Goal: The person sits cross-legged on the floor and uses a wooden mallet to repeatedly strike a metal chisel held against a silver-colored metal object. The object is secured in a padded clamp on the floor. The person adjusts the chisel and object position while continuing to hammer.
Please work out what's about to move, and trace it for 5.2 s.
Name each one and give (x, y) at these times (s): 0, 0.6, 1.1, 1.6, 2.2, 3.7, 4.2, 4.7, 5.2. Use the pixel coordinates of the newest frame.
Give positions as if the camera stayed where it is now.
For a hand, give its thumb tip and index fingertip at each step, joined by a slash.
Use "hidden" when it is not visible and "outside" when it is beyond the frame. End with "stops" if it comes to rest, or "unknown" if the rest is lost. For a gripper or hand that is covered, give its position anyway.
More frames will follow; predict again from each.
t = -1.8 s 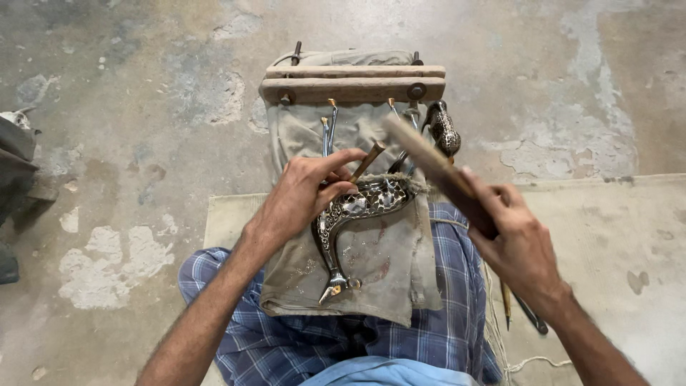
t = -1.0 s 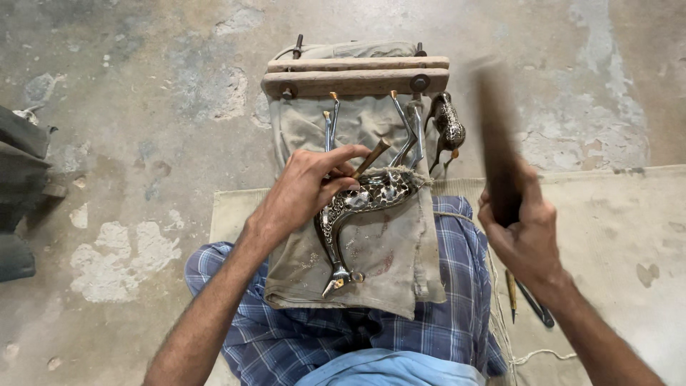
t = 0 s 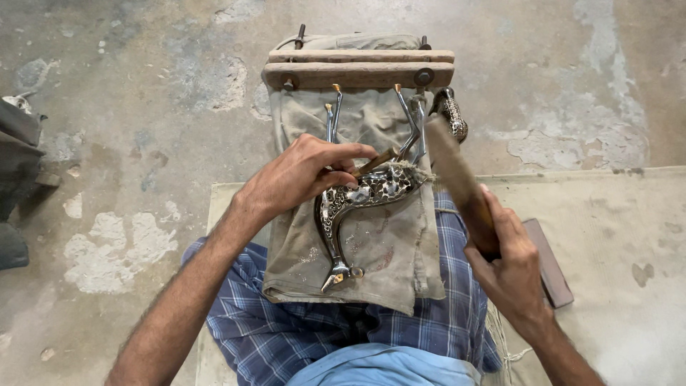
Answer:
wooden mallet stick: (467, 197) (464, 202) (483, 210) (483, 215) (449, 212) (470, 200) (457, 208) (466, 209) (484, 212)
right hand: (469, 246)/(488, 191) (467, 245)/(490, 192) (466, 246)/(495, 200) (462, 254)/(485, 206) (463, 257)/(473, 203) (474, 251)/(488, 196) (468, 259)/(489, 207) (469, 254)/(495, 203) (468, 254)/(501, 206)

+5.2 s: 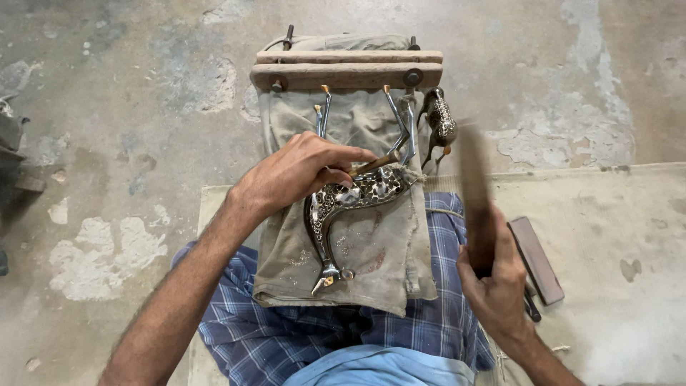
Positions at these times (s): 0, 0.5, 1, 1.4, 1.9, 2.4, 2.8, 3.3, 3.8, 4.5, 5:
wooden mallet stick: (478, 209) (472, 211) (444, 209) (450, 198) (499, 187) (422, 136) (437, 115) (440, 104) (418, 93) (432, 97) (429, 96)
metal chisel: (374, 164) (374, 164) (373, 163) (369, 160) (325, 145) (313, 154) (312, 154) (313, 155) (316, 155) (320, 154) (322, 153)
left hand: (350, 183)/(374, 159) (350, 184)/(375, 161) (350, 185)/(376, 159) (351, 181)/(373, 152) (336, 170)/(326, 139) (331, 176)/(305, 140) (332, 174)/(305, 144) (333, 176)/(308, 145) (334, 177)/(307, 146) (337, 179)/(314, 144) (337, 179)/(314, 141)
right hand: (463, 252)/(495, 203) (457, 262)/(478, 209) (458, 253)/(479, 200) (471, 241)/(491, 187) (468, 242)/(512, 179) (450, 181)/(444, 124) (456, 143)/(430, 88) (435, 123)/(396, 75) (433, 117)/(397, 71) (442, 130)/(412, 70) (450, 132)/(420, 81)

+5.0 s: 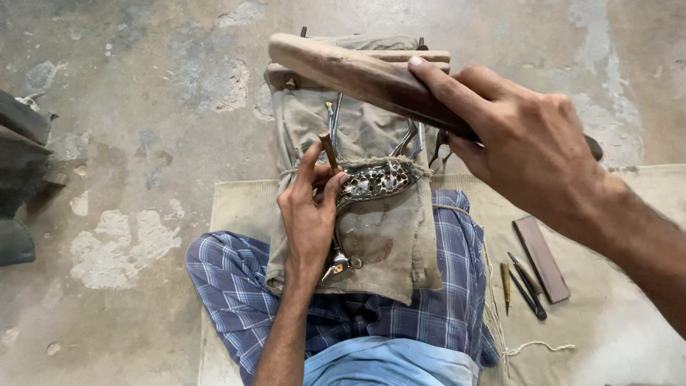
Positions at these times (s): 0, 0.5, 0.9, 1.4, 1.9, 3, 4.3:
wooden mallet stick: (431, 99) (471, 120) (464, 106) (479, 121) (485, 121) (474, 127) (472, 140)
metal chisel: (330, 152) (332, 153) (330, 150) (351, 144) (348, 140) (353, 143) (359, 145)
left hand: (343, 178)/(322, 141) (342, 176)/(326, 143) (343, 175)/(326, 141) (355, 170)/(348, 133) (356, 168)/(345, 130) (354, 173)/(350, 133) (354, 174)/(357, 133)
right hand: (451, 133)/(423, 85) (469, 133)/(428, 97) (446, 119)/(411, 73) (489, 138)/(456, 96) (505, 147)/(470, 98) (499, 165)/(468, 108) (500, 178)/(489, 117)

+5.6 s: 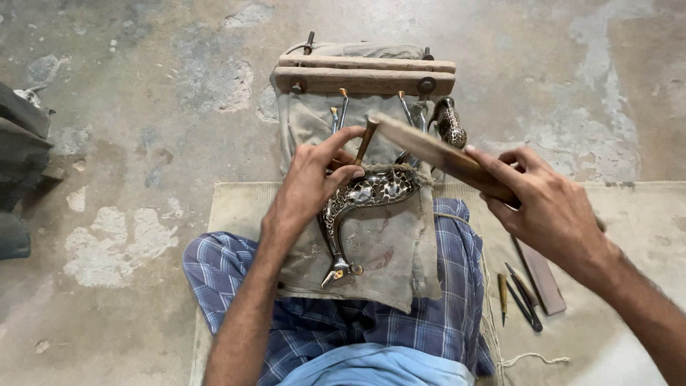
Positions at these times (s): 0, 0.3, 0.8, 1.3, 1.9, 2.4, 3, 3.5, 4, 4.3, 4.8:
wooden mallet stick: (477, 174) (494, 119) (494, 105) (496, 138) (511, 119) (503, 156) (503, 138) (500, 155) (496, 168) (499, 163) (510, 168)
metal chisel: (364, 142) (367, 140) (364, 137) (369, 146) (373, 146) (373, 148) (375, 148) (377, 149) (378, 150) (377, 149) (375, 144)
left hand: (360, 169)/(367, 128) (360, 169)/(368, 129) (362, 167)/(366, 126) (361, 170)/(371, 135) (363, 171)/(372, 133) (362, 171)/(373, 133) (362, 173)/(375, 135) (364, 173)/(377, 137) (363, 172)/(378, 136) (364, 172)/(379, 138) (364, 169)/(375, 128)
right hand: (492, 202)/(477, 153) (501, 173)/(504, 116) (507, 162)/(493, 105) (515, 177)/(506, 119) (526, 178)/(527, 111) (520, 181)/(505, 125) (517, 192)/(517, 133) (519, 193)/(512, 143) (518, 196)/(513, 145) (519, 192)/(516, 141) (529, 194)/(510, 146)

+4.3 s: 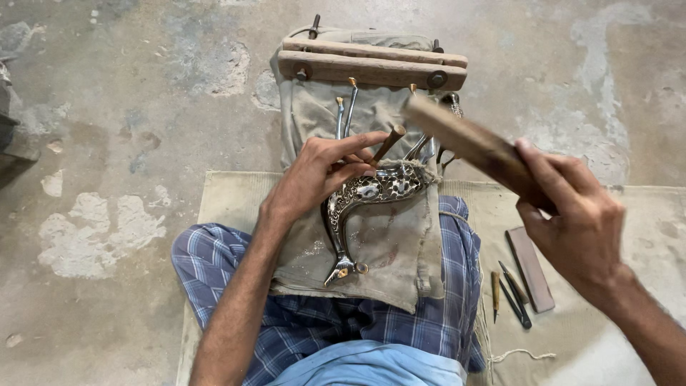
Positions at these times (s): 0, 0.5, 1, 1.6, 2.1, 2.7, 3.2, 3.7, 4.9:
wooden mallet stick: (506, 166) (515, 171) (530, 129) (600, 166) (525, 194) (485, 241) (455, 245) (467, 213) (474, 226)
metal chisel: (385, 147) (382, 141) (390, 144) (372, 155) (393, 188) (394, 207) (400, 220) (393, 195) (394, 193)
left hand: (369, 169)/(388, 135) (369, 166)/(383, 125) (374, 168)/(391, 133) (361, 182)/(370, 139) (368, 205)/(395, 188) (358, 198)/(399, 197) (368, 198)/(407, 207) (368, 206)/(395, 190) (370, 205)/(400, 190)
right hand: (522, 195)/(526, 146) (530, 197)/(517, 150) (525, 188)/(536, 129) (517, 215)/(545, 174) (474, 244)/(487, 232) (453, 245)/(468, 232) (458, 234)/(470, 233) (460, 247)/(482, 212) (484, 245)/(503, 222)

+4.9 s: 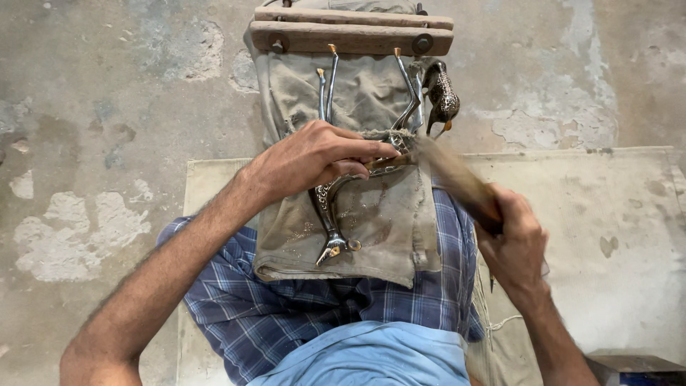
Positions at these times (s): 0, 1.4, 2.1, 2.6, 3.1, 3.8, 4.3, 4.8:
wooden mallet stick: (472, 193) (471, 196) (469, 197) (530, 234) (527, 212) (474, 198) (468, 182) (485, 184)
metal chisel: (391, 162) (394, 165) (393, 164) (391, 163) (391, 173) (401, 167) (379, 157) (375, 149)
left hand: (367, 177)/(398, 157) (364, 177)/(398, 159) (363, 178)/(398, 160) (367, 176)/(393, 157) (361, 178)/(393, 165) (372, 171)/(401, 161) (359, 177)/(375, 154) (357, 176)/(373, 153)
right hand: (482, 211)/(501, 185) (474, 222)/(484, 199) (470, 228)/(480, 203) (454, 246)/(471, 233) (468, 222)/(484, 214) (456, 220)/(479, 214) (482, 221)/(488, 170) (514, 196)/(519, 164)

